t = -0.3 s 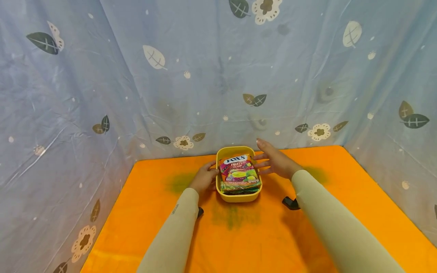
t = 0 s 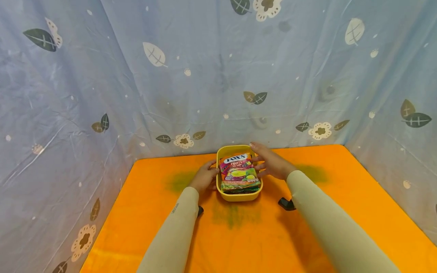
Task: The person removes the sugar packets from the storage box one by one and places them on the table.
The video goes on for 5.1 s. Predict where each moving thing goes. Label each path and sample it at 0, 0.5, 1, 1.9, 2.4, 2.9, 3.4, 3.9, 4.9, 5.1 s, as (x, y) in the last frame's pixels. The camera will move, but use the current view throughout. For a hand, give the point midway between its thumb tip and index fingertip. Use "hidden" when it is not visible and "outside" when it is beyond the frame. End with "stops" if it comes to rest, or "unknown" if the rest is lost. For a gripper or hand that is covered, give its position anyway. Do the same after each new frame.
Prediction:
pink and orange Fox's Fruits candy packet: (238, 171) (238, 173) (238, 173) (241, 169) (253, 157) (268, 154) (281, 155) (282, 164) (279, 166) (279, 168)
right hand: (253, 144) (240, 158) (237, 166) (242, 160) (254, 151) (269, 149) (281, 150) (282, 158) (290, 160) (295, 160)

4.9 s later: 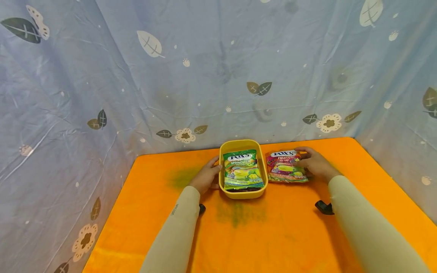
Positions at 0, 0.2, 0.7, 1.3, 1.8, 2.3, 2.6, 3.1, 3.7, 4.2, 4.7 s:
right hand: (296, 155) (301, 155) (309, 153) (302, 146) (281, 143) (264, 147) (260, 149) (249, 153) (245, 157) (242, 160) (242, 160)

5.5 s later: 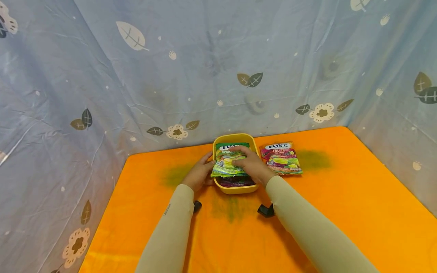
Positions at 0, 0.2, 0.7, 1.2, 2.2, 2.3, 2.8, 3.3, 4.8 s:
green Fox's candy packet: (231, 161) (231, 162) (231, 160) (230, 158) (235, 150) (239, 148) (261, 141) (282, 140) (322, 152)
right hand: (231, 155) (231, 156) (231, 156) (230, 155) (237, 147) (241, 145) (263, 138) (285, 135) (324, 148)

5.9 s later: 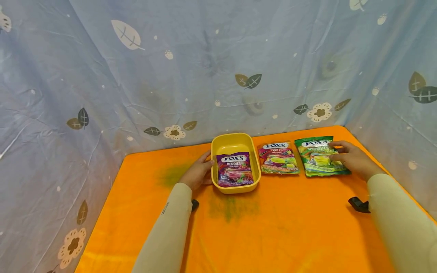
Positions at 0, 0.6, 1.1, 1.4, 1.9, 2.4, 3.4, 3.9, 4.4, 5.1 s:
right hand: (331, 150) (343, 139) (340, 135) (327, 132) (302, 131) (283, 132) (249, 141) (239, 151) (235, 158) (232, 160)

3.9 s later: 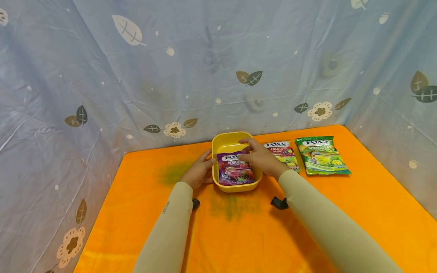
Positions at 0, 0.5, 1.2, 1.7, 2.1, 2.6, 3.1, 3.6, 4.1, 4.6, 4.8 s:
purple Fox's Berries candy packet: (235, 168) (235, 168) (234, 168) (234, 168) (233, 168) (233, 168) (233, 167) (233, 161) (239, 159) (261, 154) (271, 152)
right hand: (240, 149) (235, 157) (232, 158) (231, 159) (228, 165) (229, 164) (230, 159) (232, 153) (239, 150) (261, 144) (271, 142)

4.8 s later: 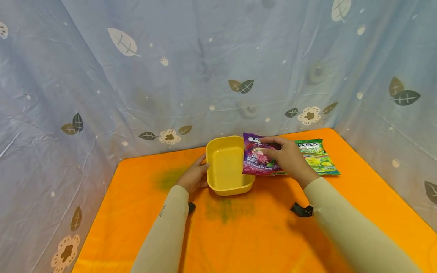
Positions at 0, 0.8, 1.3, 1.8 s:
purple Fox's Berries candy packet: (263, 155) (286, 174) (284, 198) (283, 203)
right hand: (263, 145) (288, 167) (284, 189) (281, 195)

